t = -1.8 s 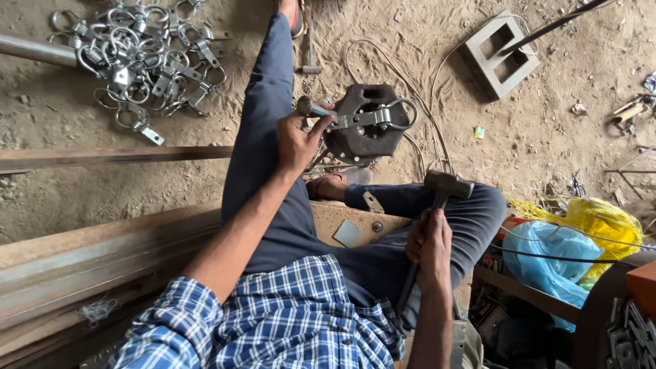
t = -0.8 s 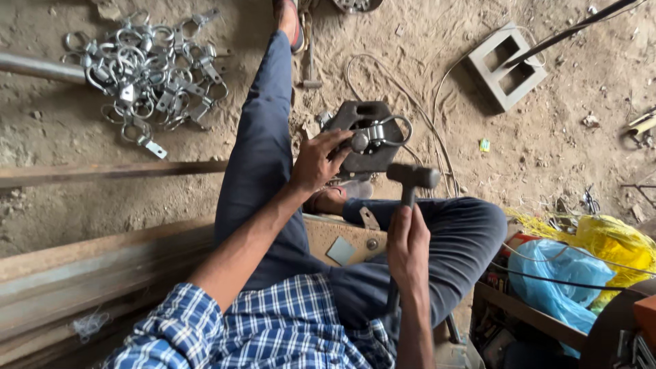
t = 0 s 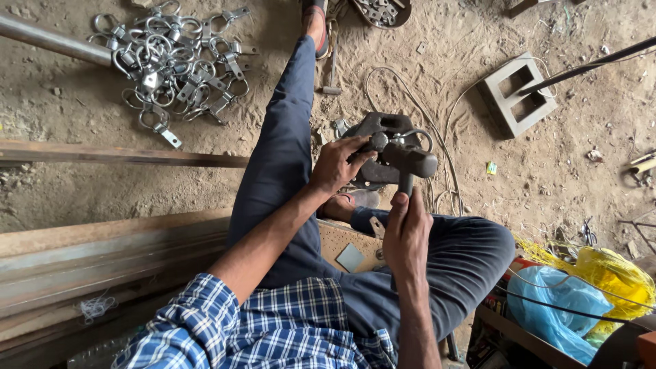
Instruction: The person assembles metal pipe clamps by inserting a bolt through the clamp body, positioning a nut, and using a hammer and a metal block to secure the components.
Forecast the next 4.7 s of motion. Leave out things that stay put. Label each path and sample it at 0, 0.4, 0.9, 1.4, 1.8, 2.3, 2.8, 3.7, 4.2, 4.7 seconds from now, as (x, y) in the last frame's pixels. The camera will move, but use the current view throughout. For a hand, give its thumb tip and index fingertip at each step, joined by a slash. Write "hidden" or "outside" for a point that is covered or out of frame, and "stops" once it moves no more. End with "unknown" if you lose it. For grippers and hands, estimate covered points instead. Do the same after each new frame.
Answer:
metal-handled hammer: (405, 187) (394, 174) (394, 170) (389, 169) (389, 169) (396, 174) (432, 245) (428, 243) (418, 188) (401, 192)
steel punch: (375, 144) (363, 149) hidden hidden hidden (361, 148) (337, 120) (343, 124) (370, 136) (373, 140)
left hand: (375, 154)/(370, 139) (375, 154)/(371, 138) (374, 153)/(372, 138) (373, 154)/(370, 139) (372, 151)/(370, 138) (367, 154)/(363, 140) (352, 128)/(354, 124) (358, 135)/(356, 128) (366, 145)/(366, 129) (368, 149)/(368, 135)
right hand: (404, 193)/(395, 203) (389, 182)/(395, 172) (390, 178)/(386, 184) (383, 176)/(384, 186) (387, 174)/(384, 188) (391, 184)/(395, 184) (437, 250)/(418, 260) (435, 244)/(416, 254) (417, 197)/(414, 199) (391, 203)/(397, 208)

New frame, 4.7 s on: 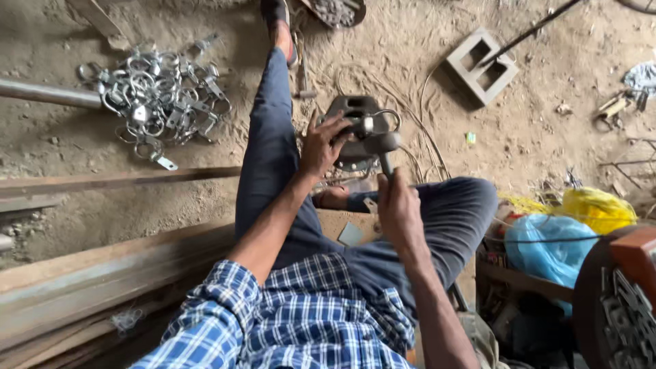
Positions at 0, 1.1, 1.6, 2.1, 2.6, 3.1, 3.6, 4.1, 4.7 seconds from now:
metal-handled hammer: (386, 168) (368, 169) (367, 179) (367, 179) (367, 179) (367, 179) (367, 179) (367, 179) (368, 170)
steel punch: (354, 127) (311, 109) (315, 109) (315, 110) (308, 107) (306, 108) (306, 108) (295, 105) (314, 107)
left hand: (351, 136)/(349, 123) (322, 114)/(324, 112) (323, 113)/(325, 116) (325, 115)/(326, 116) (316, 109)/(324, 113) (314, 109)/(322, 114) (313, 110)/(322, 110) (305, 108)/(309, 104) (327, 112)/(327, 106)
right hand: (379, 179)/(385, 184) (366, 173)/(378, 159) (291, 237)/(274, 254) (211, 264)/(200, 293) (261, 281)/(196, 263) (210, 358)/(170, 341) (203, 334)/(149, 321) (296, 234)/(291, 187) (374, 185)/(370, 186)

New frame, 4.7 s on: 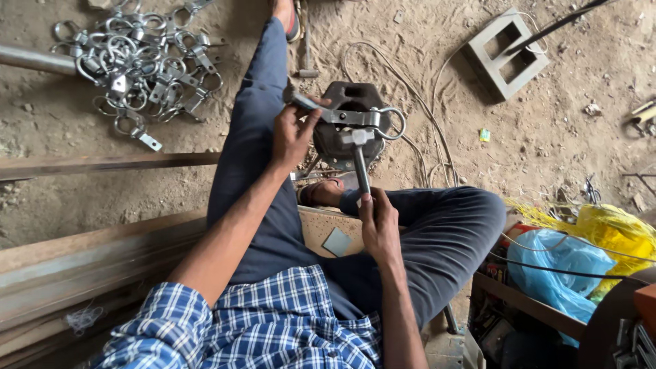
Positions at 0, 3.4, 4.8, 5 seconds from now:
metal-handled hammer: (362, 174) (459, 194) (363, 187) (356, 188)
steel punch: (305, 103) (300, 101) (293, 103) (289, 112)
left hand: (319, 108)/(320, 101) (309, 104)/(306, 103) (310, 109)/(312, 106) (309, 124)/(312, 122)
right hand: (366, 192)/(363, 192) outside (364, 194)/(384, 179) (348, 202)/(358, 200)

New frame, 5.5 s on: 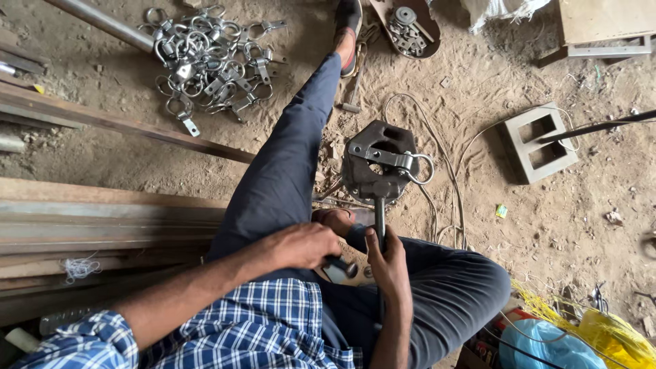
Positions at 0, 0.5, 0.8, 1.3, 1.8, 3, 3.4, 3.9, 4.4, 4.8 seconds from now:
metal-handled hammer: (380, 220) (383, 219) (387, 219) (451, 264) (454, 266) (437, 251) (432, 251) (429, 251) (418, 246) (446, 201)
steel punch: (340, 264) (346, 269) (346, 278) (338, 277) stops
metal clamp with ring: (396, 160) (396, 160) (396, 160) (396, 160) (446, 157) (355, 148) (354, 148) (360, 150) (367, 150) (368, 152)
left hand: (323, 255)/(329, 258) (329, 256)/(329, 258) (329, 264)/(331, 265) (374, 237)/(381, 221) (428, 154)/(437, 139) (341, 143)/(328, 144) (348, 143)/(340, 143) (347, 143)/(344, 145) (356, 149)/(349, 146) (355, 149)/(351, 148)
right hand: (368, 230)/(368, 239) (373, 228)/(374, 231) (376, 227)/(378, 230) (451, 270)/(431, 264) (459, 266)/(443, 262) (445, 251)/(422, 250) (442, 250)/(421, 251) (442, 250)/(419, 250) (409, 243)/(402, 252) (449, 217)/(421, 216)

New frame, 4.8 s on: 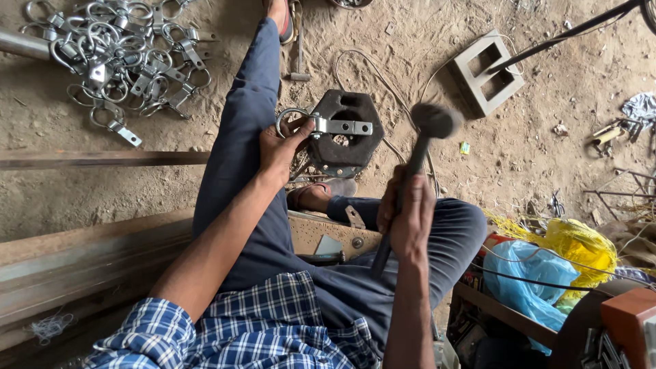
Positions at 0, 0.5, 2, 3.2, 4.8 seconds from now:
metal-handled hammer: (415, 166) (394, 165) (394, 192) (358, 177) (358, 179)
metal clamp with ring: (326, 126) (328, 127) (333, 134) stops
left hand: (312, 126)/(307, 125) (314, 128)/(305, 130) (321, 124)/(308, 113) (332, 145)/(321, 123) outside
right hand: (421, 181)/(393, 185) (392, 171)/(377, 184) (389, 194)/(383, 193) (353, 188)/(355, 200) (348, 193)/(355, 198)

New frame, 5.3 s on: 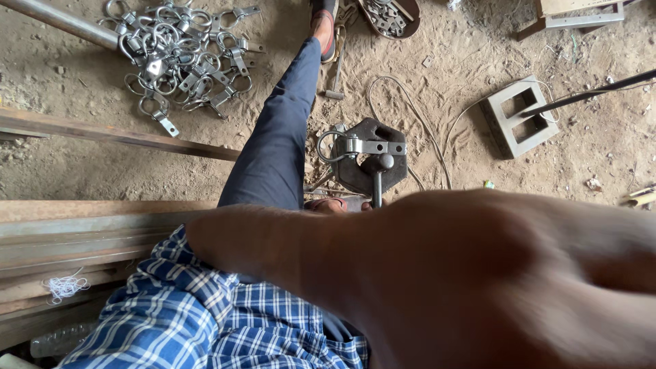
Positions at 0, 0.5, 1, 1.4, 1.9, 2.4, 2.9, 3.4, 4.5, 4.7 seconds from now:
metal-handled hammer: (377, 189) (384, 190) (380, 189) (381, 188) (380, 189) (380, 189) (385, 189) (392, 192) (416, 185) (430, 196)
left hand: (558, 367)/(583, 336) (372, 143)/(378, 118) (356, 148)/(355, 123) (355, 149)/(355, 123) (356, 148)/(355, 124) (356, 149)/(355, 124) (317, 165)/(355, 138) (339, 145)/(348, 130) (339, 148)/(340, 140) (338, 151)/(340, 144)
right hand: (365, 206)/(371, 210) (374, 200)/(380, 206) (370, 200)/(374, 207) (371, 201)/(377, 207) (370, 200)/(373, 212) (370, 200)/(375, 210) (377, 216)/(394, 194) (388, 215)/(397, 190) (406, 207)/(423, 188) (414, 213)/(436, 195)

